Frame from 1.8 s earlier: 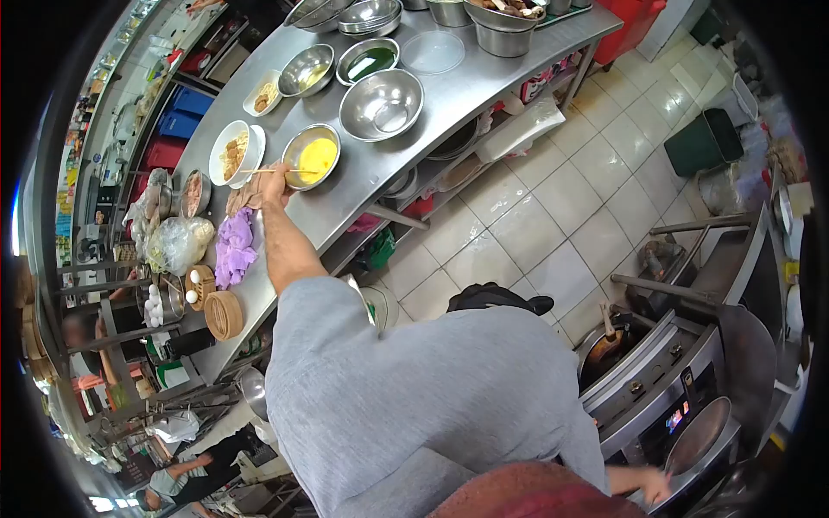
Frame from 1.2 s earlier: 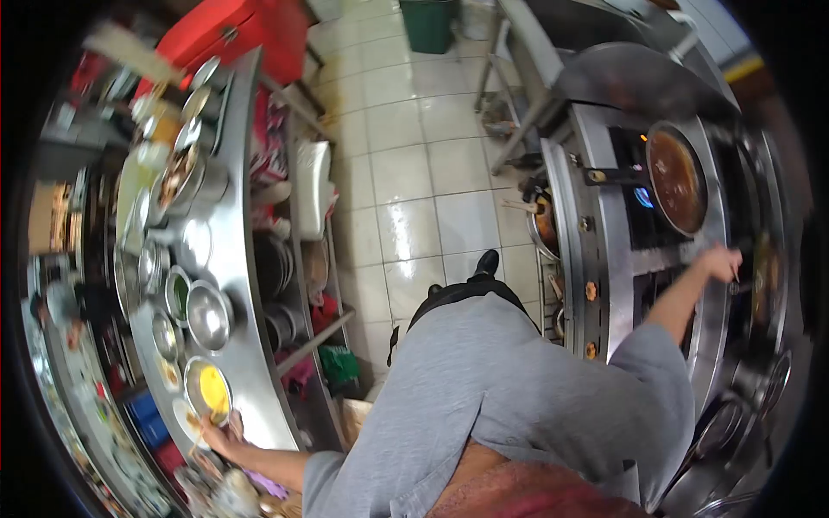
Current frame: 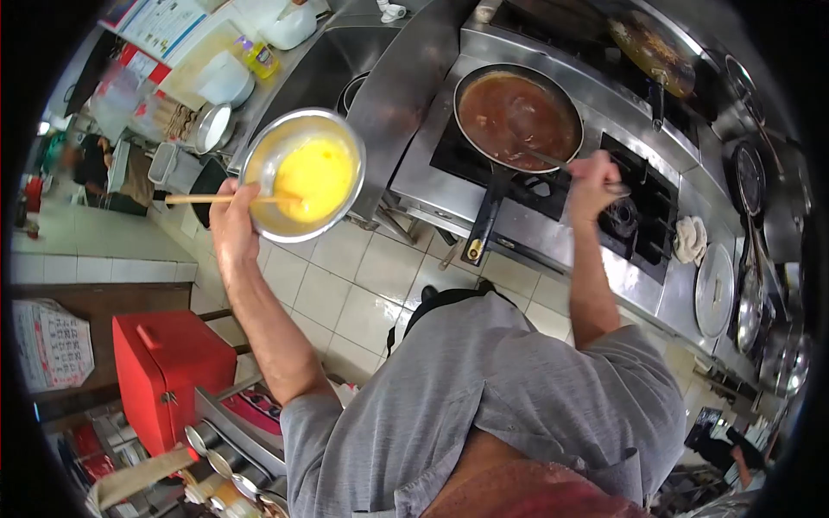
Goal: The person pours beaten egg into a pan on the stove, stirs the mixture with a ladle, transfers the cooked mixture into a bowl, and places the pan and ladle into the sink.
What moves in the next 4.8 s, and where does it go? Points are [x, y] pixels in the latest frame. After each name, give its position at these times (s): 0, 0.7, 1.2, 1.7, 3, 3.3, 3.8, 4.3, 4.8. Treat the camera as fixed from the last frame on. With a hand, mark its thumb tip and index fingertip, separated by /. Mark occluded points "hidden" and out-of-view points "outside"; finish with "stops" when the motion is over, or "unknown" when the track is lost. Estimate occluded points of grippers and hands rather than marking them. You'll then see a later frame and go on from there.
steel egg bowl: [303, 175] [408, 95] [445, 87] [441, 86] [506, 43] [487, 52] [497, 12] [512, 35] [508, 3]
wooden chopsticks: [233, 199] [333, 92] [378, 76] [378, 81] [451, 22] [430, 30] outside [453, 19] outside
long steel ladle: [551, 161] [583, 164] [561, 135] [591, 160] [595, 171] [609, 167] stops
left hand: [251, 181]/[244, 190] [359, 85]/[352, 89] [407, 72]/[399, 76] [401, 74]/[393, 75] [476, 30]/[462, 31] [458, 39]/[443, 37] [468, 6]/[457, 9] [481, 26]/[467, 28] outside
right hand: [602, 152]/[588, 168] [632, 149]/[616, 166] [596, 136]/[583, 150] [637, 148]/[623, 167] [645, 187]/[628, 185] [649, 193]/[637, 187] [652, 208]/[647, 197] unknown

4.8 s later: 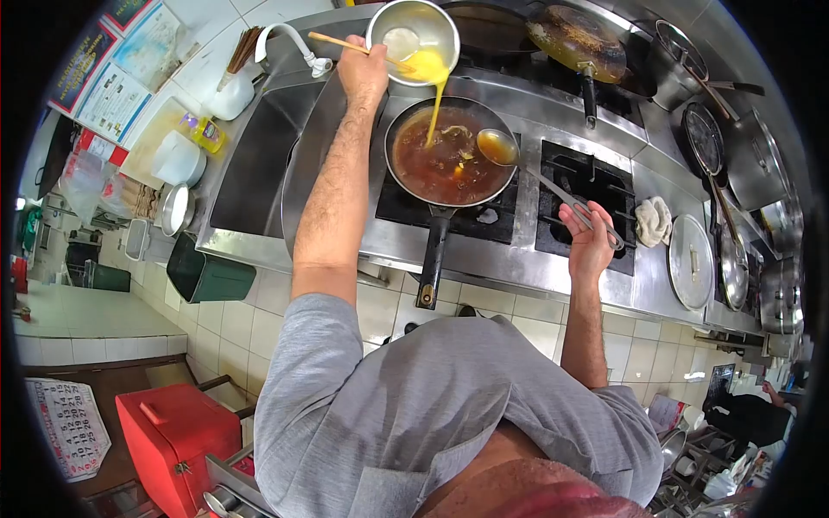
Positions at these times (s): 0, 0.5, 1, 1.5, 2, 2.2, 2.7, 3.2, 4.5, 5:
steel egg bowl: [413, 41] [450, 62] [435, 109] [438, 108] [441, 106] [447, 104] [471, 88] [423, 97] [287, 198] [305, 184]
wooden chopsticks: [359, 49] [398, 98] [391, 166] [392, 157] [393, 147] [399, 143] [428, 135] [387, 128] [271, 198] [290, 197]
long steel ladle: [544, 180] [547, 174] [537, 194] [519, 221] [520, 230] [525, 216] [510, 159] [519, 186] [459, 162] [456, 213]
left hand: [381, 46]/[366, 51] [414, 75]/[402, 87] [409, 135]/[401, 147] unknown
right hand: [597, 214]/[590, 202] [599, 214]/[593, 203] [558, 244]/[554, 234] [537, 287]/[537, 275] [543, 294]/[536, 284] [555, 268]/[561, 262] [538, 216]/[536, 200] [552, 245]/[550, 229] [465, 237]/[478, 215] [475, 287]/[483, 263]

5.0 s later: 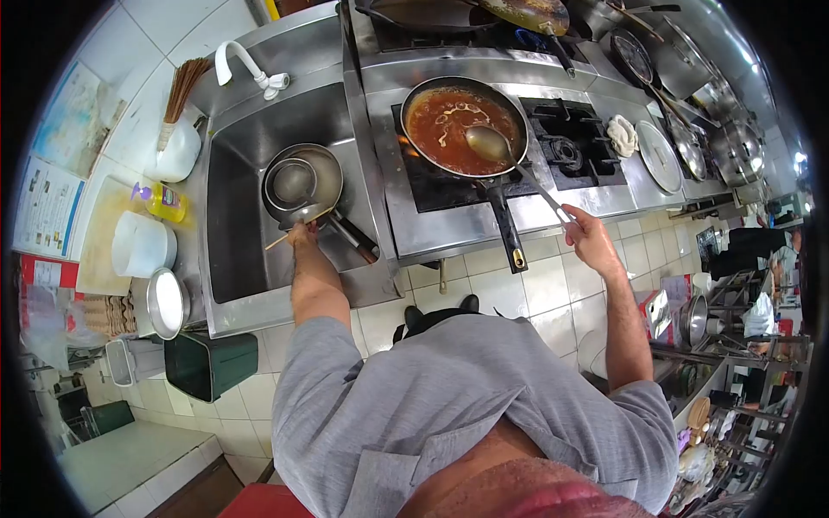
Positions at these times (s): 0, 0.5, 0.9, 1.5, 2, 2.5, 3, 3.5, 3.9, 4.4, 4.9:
wooden chopsticks: [286, 236] [305, 237] [324, 238] stops
long steel ladle: [526, 175] [484, 163] [532, 123] [512, 172] [539, 135] [529, 124] [484, 151] [510, 140] [524, 128] [523, 121] [502, 134]
left hand: [299, 216]/[303, 219] [305, 203]/[303, 212] [305, 257]/[296, 256] [366, 252]/[350, 243] [361, 247]/[348, 238] [422, 220]/[403, 201] stops
right hand: [572, 229]/[564, 209] [535, 195]/[524, 184] [561, 174]/[560, 161] [569, 194]/[558, 184] [577, 175]/[571, 164] [574, 165]/[570, 155] [533, 180]/[524, 171] [549, 178]/[546, 176] [558, 176]/[555, 159] [557, 170]/[552, 149] [537, 184]/[531, 162]

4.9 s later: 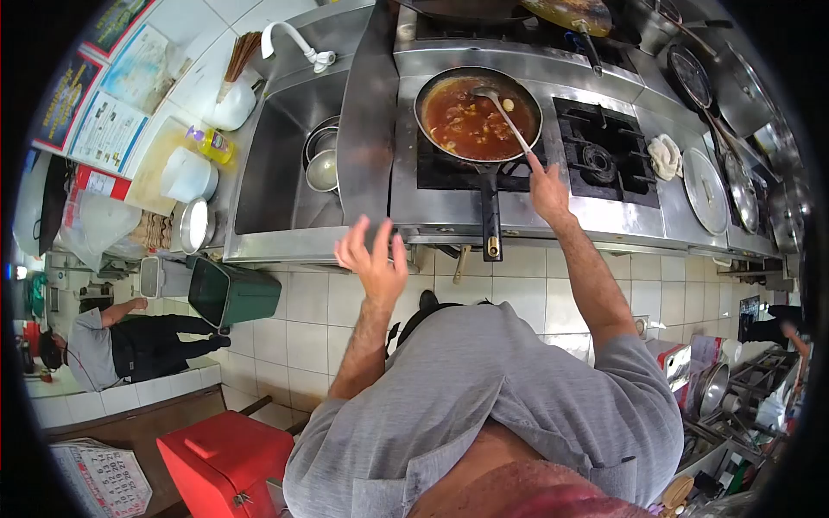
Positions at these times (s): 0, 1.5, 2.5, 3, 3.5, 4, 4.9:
long steel ladle: [510, 124] [514, 145] stops
left hand: [391, 237]/[381, 221] [365, 317]/[360, 318] [494, 225]/[512, 237] [502, 240]/[506, 247] [400, 303]/[394, 299] [473, 301]/[471, 298] [623, 135]/[608, 123]
right hand: [536, 178]/[533, 155] [526, 330]/[529, 326] [544, 390]/[547, 386] [536, 392]/[538, 388] [533, 381]/[536, 378] [509, 404]/[509, 404] [568, 416]/[565, 415]

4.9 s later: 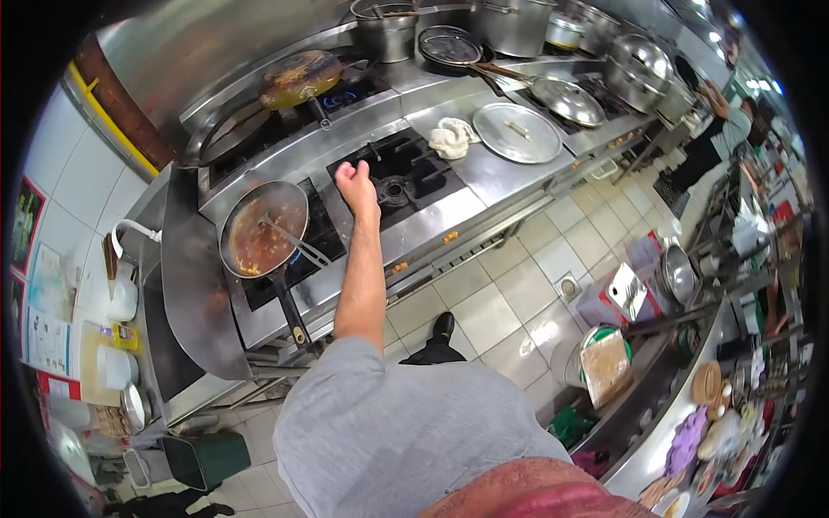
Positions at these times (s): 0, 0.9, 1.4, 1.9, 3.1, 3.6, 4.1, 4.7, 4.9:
steel egg bowl: [204, 327] [204, 327] [204, 327] [204, 327] [204, 327] [204, 327] [204, 327] [205, 317] [196, 312]
yellow wok with black interior: [301, 79] [301, 68] [372, 30] [458, 140] [166, 344] [139, 319] [138, 307] [143, 354] [150, 356]
left hand: [361, 163]/[347, 162] [340, 98]/[333, 103] [395, 105]/[377, 99] [455, 274]/[438, 256] [191, 392]/[188, 390] [159, 387]/[149, 378] [152, 368]/[147, 361] [137, 390]/[141, 388] [140, 383]/[144, 380]
right hand: [523, 415]/[520, 415] [544, 320]/[542, 321] [552, 329]/[550, 327] [559, 401]/[556, 400] [414, 407]/[415, 405] [220, 413]/[222, 406] [223, 344]/[232, 332] [234, 328]/[239, 318] [217, 318]/[223, 314]

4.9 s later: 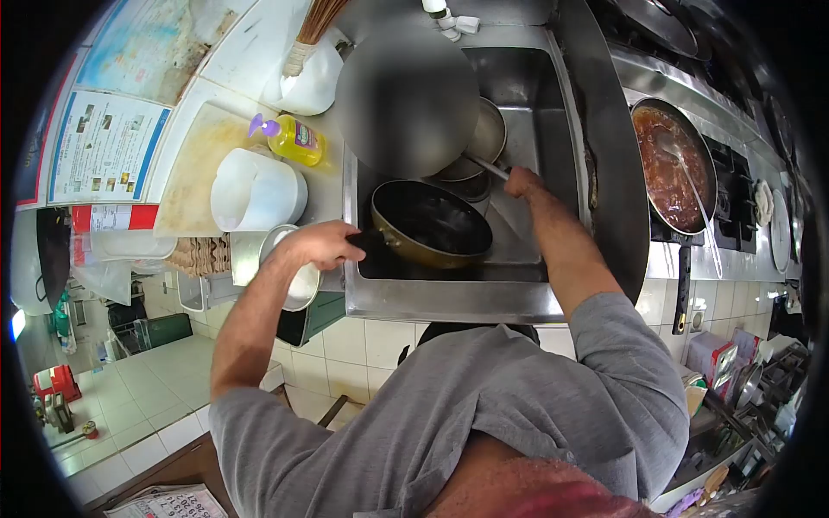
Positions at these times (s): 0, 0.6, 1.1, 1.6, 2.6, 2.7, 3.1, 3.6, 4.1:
steel egg bowl: [457, 150] [449, 111] [502, 109] [500, 124] [545, 159] stops
long steel ladle: [697, 197] [697, 197] [697, 197] [697, 197] [696, 197] [694, 195] [727, 195] [706, 224] [692, 238]
yellow wok with black interior: [431, 224] [449, 198] [463, 156] [468, 147] [512, 173] stops
steel strainer with wooden handle: [477, 137] [455, 140] [470, 141] [478, 145] [524, 172] stops
small steel bowl: [447, 141] [436, 143] [457, 132] [473, 128] hidden hidden hidden hidden hidden
left hand: [360, 259]/[363, 249] [433, 256]/[431, 246] [456, 220]/[444, 202] [445, 227]/[442, 210] [621, 359]/[624, 336] [634, 355]/[638, 332] [662, 313]/[668, 298] [664, 299]/[666, 287] [664, 298]/[667, 284]
right hand: [512, 186]/[514, 182] [497, 201]/[498, 199] [492, 214]/[492, 212] [485, 211]/[504, 203] [704, 259]/[720, 236] [708, 252]/[716, 229] [742, 251]/[742, 227] [728, 261]/[723, 247] [713, 271]/[712, 273]

